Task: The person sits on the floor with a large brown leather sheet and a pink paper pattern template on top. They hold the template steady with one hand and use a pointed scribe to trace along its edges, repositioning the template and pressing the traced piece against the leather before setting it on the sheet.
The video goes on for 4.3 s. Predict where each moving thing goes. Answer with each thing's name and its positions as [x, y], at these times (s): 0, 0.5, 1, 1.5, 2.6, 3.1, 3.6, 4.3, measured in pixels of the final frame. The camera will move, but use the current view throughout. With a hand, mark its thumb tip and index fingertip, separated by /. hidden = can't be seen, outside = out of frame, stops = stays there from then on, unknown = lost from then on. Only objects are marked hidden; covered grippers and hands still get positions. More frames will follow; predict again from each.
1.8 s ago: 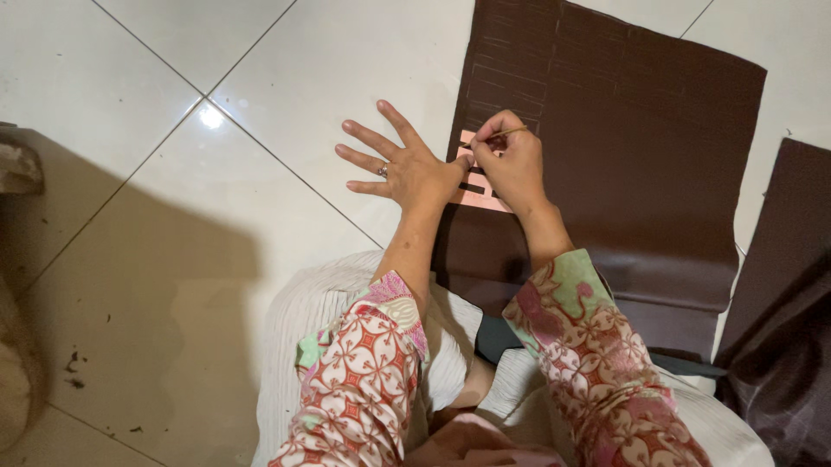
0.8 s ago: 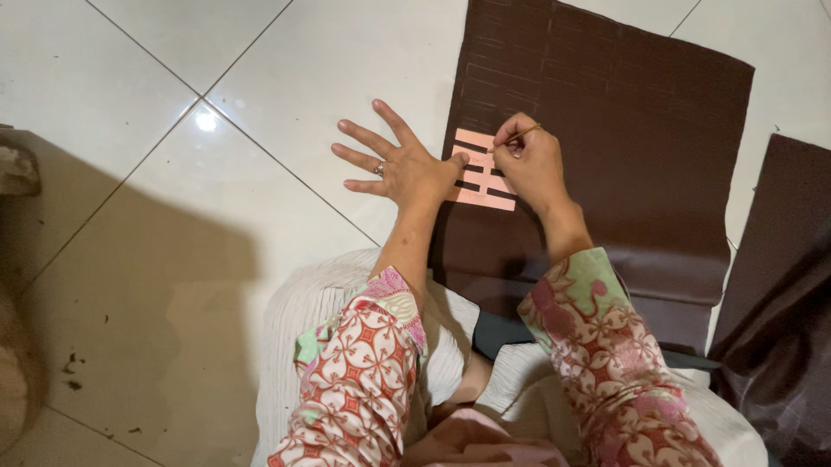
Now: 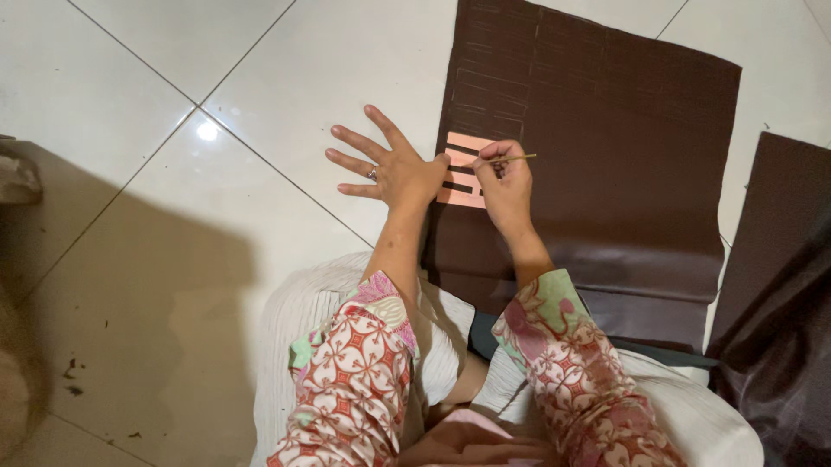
thin gold pointed scribe: [503, 160] [484, 164] [479, 161] [488, 160] [509, 160] [500, 167] [504, 161] [481, 161]
right hand: [477, 160]/[485, 154] [463, 163]/[466, 159] [459, 162]/[455, 159] [471, 163]/[470, 161] [481, 164]/[484, 159] [478, 167]/[476, 166] [475, 162]/[476, 162] [462, 167]/[458, 164]

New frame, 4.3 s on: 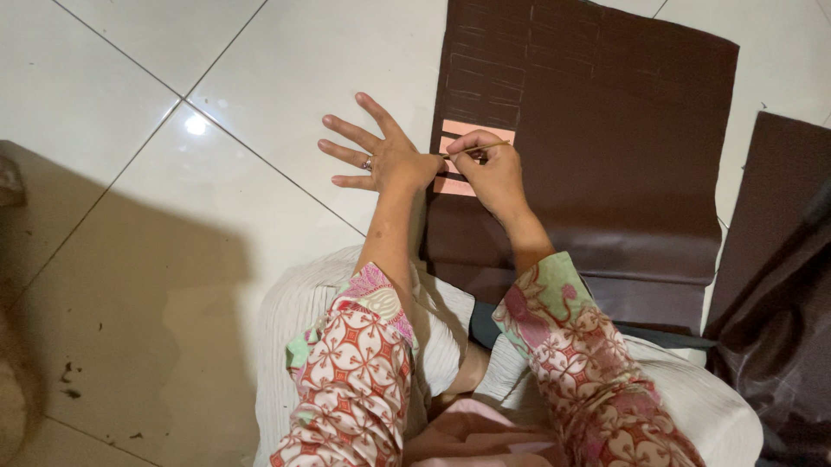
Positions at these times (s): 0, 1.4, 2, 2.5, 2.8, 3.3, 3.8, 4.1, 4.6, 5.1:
thin gold pointed scribe: [476, 149] [529, 163] [511, 166] [512, 164] [509, 166] [509, 161] [517, 159] [521, 158] [531, 159] [538, 162]
left hand: [442, 161]/[354, 96] [435, 168]/[350, 96] [453, 167]/[469, 144] [460, 168]/[476, 156] stops
right hand: [457, 155]/[453, 152] [502, 161]/[505, 156] [490, 161]/[489, 162] [490, 159]/[490, 157] [487, 161]/[484, 160] [490, 161]/[487, 160] [495, 158]/[493, 157] [500, 158]/[498, 156] [506, 158]/[505, 156] [516, 160]/[516, 156]

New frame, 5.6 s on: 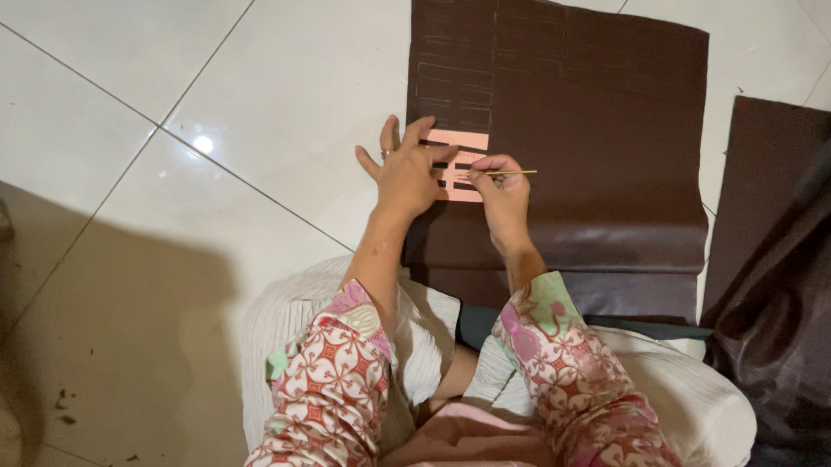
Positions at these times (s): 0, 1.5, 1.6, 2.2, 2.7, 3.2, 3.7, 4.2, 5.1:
thin gold pointed scribe: [500, 174] [464, 174] [469, 173] [484, 172] [463, 173] [459, 174] [468, 174] [481, 175] [489, 186]
left hand: [441, 196]/[454, 159] [432, 191]/[447, 144] [430, 191]/[446, 144] [429, 198]/[443, 146] [430, 199]/[449, 148] [437, 198]/[449, 145] [438, 198]/[446, 146] [437, 200]/[444, 145] [441, 186]/[451, 183]
right hand: [472, 169]/[475, 165] [445, 173]/[439, 171] [449, 174]/[443, 172] [462, 174]/[457, 173] [442, 180]/[437, 174] [439, 180]/[433, 175] [448, 178]/[443, 177] [461, 178]/[457, 178] [470, 183]/[466, 181]

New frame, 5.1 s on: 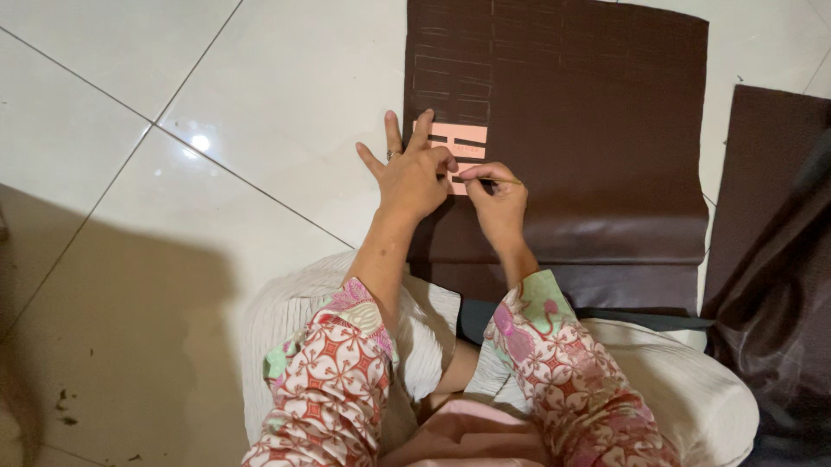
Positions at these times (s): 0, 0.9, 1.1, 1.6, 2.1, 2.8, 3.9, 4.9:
thin gold pointed scribe: [488, 180] [502, 177] [506, 177] [498, 177] [492, 178] [511, 176] [513, 181] [523, 187]
left hand: [439, 180]/[449, 178] [437, 182]/[449, 178] [439, 184]/[450, 178] [438, 188]/[449, 177] [441, 187]/[452, 178] [436, 189]/[452, 177] [435, 192]/[450, 178] [461, 179]/[467, 172]
right hand: [469, 177]/[465, 175] [484, 173]/[481, 176] [490, 176]/[486, 177] [471, 177]/[469, 175] [472, 180]/[468, 178] [492, 178]/[487, 179] [495, 180]/[489, 178] [499, 172]/[502, 171]

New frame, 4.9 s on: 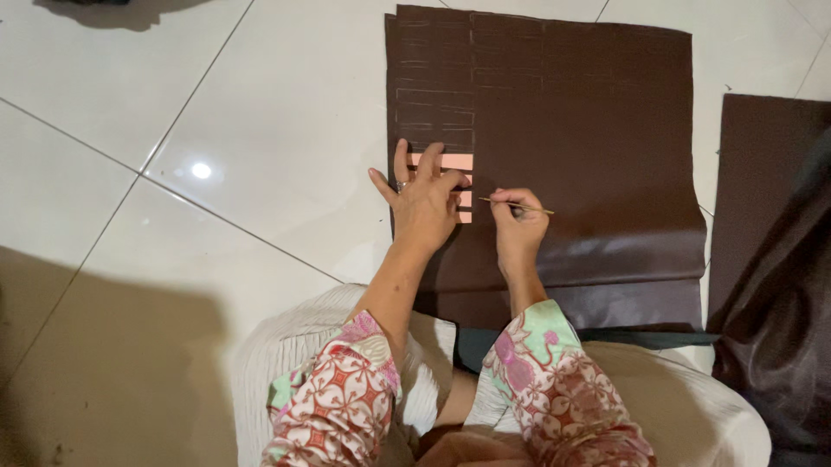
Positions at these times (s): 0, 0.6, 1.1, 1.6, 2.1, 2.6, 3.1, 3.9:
thin gold pointed scribe: [517, 205] [499, 206] [507, 212] [508, 213] [508, 211] [507, 205] [518, 197] [509, 201]
right hand: [493, 191]/[495, 190] [483, 197]/[482, 197] [481, 202]/[479, 200] [484, 203]/[480, 201] [482, 201]/[479, 199] [482, 196]/[480, 195] [495, 183]/[497, 181] [484, 191]/[481, 191]

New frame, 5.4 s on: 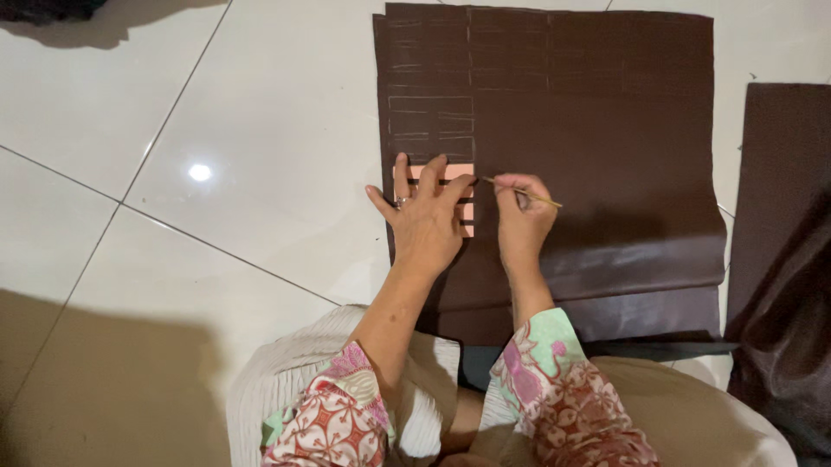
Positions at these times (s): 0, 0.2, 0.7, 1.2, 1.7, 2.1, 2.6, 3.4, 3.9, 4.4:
pink slotted paper template: [436, 198] [436, 200] [438, 200] [438, 200] [441, 194] [439, 191] [422, 186] [429, 193] [434, 187] [438, 189]
thin gold pointed scribe: [522, 192] [516, 184] [513, 186] [516, 187] [509, 210] [544, 204] [621, 248] [530, 213] [505, 210] [486, 219]
left hand: [455, 215]/[469, 182] [456, 216]/[468, 178] [455, 217]/[468, 180] [453, 216]/[470, 179] [450, 210]/[464, 167] [445, 213]/[460, 160] [415, 209]/[406, 154] [402, 168]/[411, 156] [402, 197]/[395, 142] [388, 198]/[378, 168]
right hand: [499, 181]/[499, 178] [494, 170]/[493, 170] [491, 178]/[487, 176] [492, 177]/[488, 179] [480, 196]/[479, 195] [525, 190]/[526, 182] [594, 242]/[582, 235] [530, 215]/[507, 210] [490, 230]/[492, 203] [467, 234]/[482, 190]

